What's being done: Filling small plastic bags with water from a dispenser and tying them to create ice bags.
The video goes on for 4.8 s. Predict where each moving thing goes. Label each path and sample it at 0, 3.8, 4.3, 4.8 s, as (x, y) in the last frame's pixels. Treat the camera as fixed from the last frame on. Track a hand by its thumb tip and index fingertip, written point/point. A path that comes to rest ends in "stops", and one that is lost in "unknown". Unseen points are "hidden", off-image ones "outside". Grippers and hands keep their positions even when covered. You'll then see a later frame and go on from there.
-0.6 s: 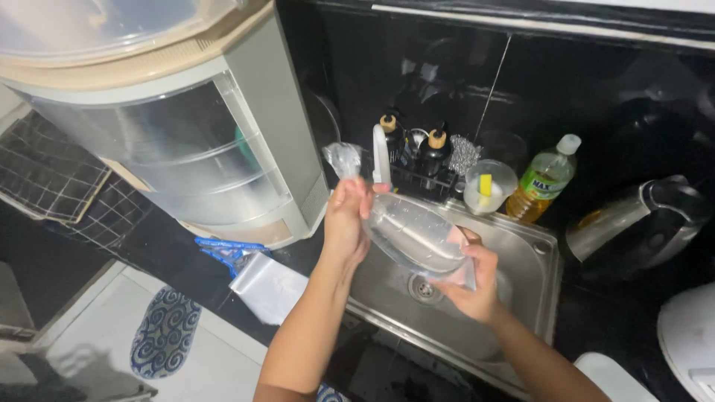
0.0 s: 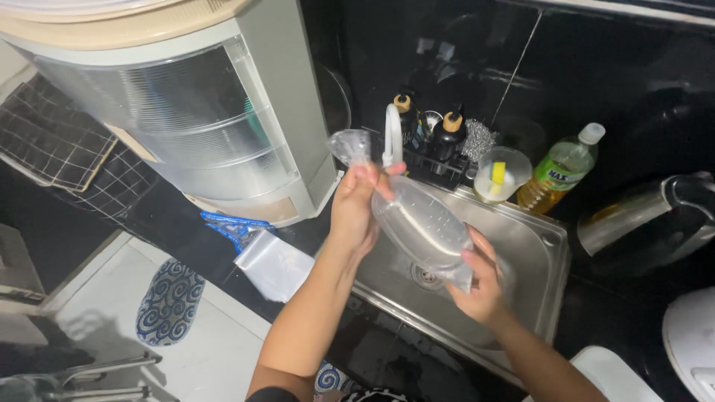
left hand: (360, 168)/(374, 186) (298, 375)/(288, 364) unknown

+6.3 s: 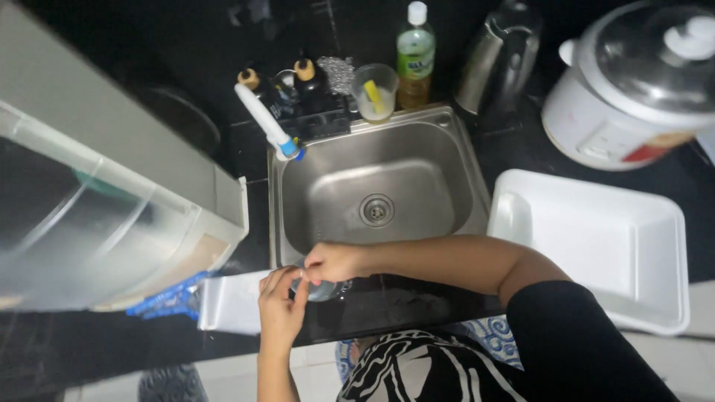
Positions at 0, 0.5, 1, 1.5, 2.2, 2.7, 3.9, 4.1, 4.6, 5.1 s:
water-filled clear plastic bag: (316, 288) (303, 299) (306, 296) (305, 295) (304, 295) (305, 294) (298, 290) (298, 289) (300, 289) (305, 287)
left hand: (305, 279)/(302, 275) (299, 280)/(297, 280) (308, 272)/(306, 271) (306, 271)/(305, 272) (303, 266)/(305, 266) (301, 268)/(302, 265) (298, 260)/(296, 261) (298, 263)/(295, 264) (305, 267)/(300, 266) (307, 268)/(306, 263)
right hand: (301, 274)/(317, 284) (296, 271)/(293, 271) (299, 277)/(299, 268) (297, 276)/(298, 271) (295, 270)/(300, 268) (296, 271)/(299, 267) (301, 267)/(300, 262) (301, 263)/(300, 262) (304, 271)/(306, 267) (314, 261)/(315, 262)

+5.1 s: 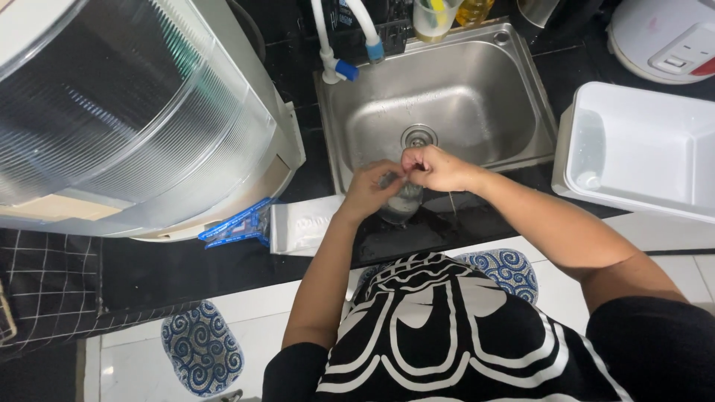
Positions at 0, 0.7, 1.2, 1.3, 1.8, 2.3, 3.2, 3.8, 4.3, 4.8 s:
water-filled clear plastic bag: (402, 200) (402, 199) (401, 201) (399, 201) (396, 205) (392, 209) (463, 189) (692, 128) (618, 152) hidden
left hand: (407, 178)/(407, 173) (406, 174)/(407, 171) (406, 176)/(407, 173) (409, 177)/(405, 174) (400, 175)/(397, 170) (395, 187)/(400, 178) (474, 150)/(475, 149) (432, 150)/(431, 138) (390, 177)/(384, 168) (289, 221)/(290, 214)
right hand: (407, 175)/(408, 176) (414, 165)/(406, 165) (408, 168)/(407, 166) (408, 166)/(405, 165) (394, 167)/(397, 173) (390, 181)/(389, 189) (442, 214)/(467, 158) (674, 131)/(703, 123) (621, 143)/(651, 139) (564, 144)/(556, 138)

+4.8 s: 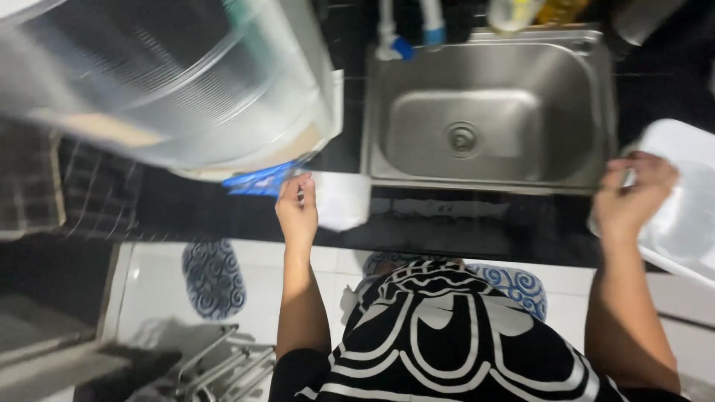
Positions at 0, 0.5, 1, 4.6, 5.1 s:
left hand: (308, 182)/(311, 176) (340, 206)/(332, 209) (332, 193)/(335, 197) unknown
right hand: (617, 176)/(611, 167) (380, 214)/(381, 211) (383, 218)/(383, 213) unknown

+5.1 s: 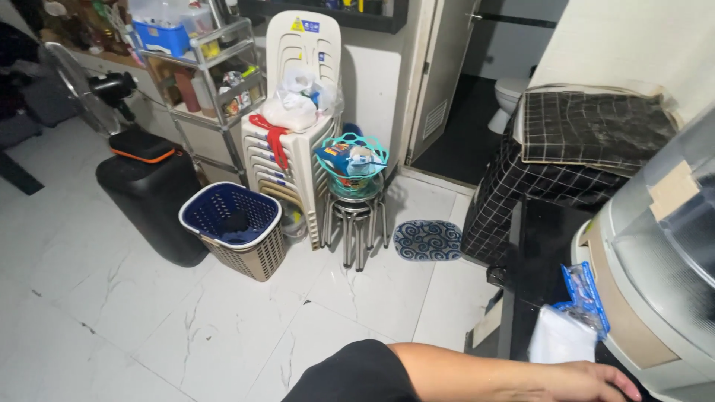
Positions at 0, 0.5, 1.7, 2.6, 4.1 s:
left hand: outside/(642, 399) outside/(698, 391) outside outside outside

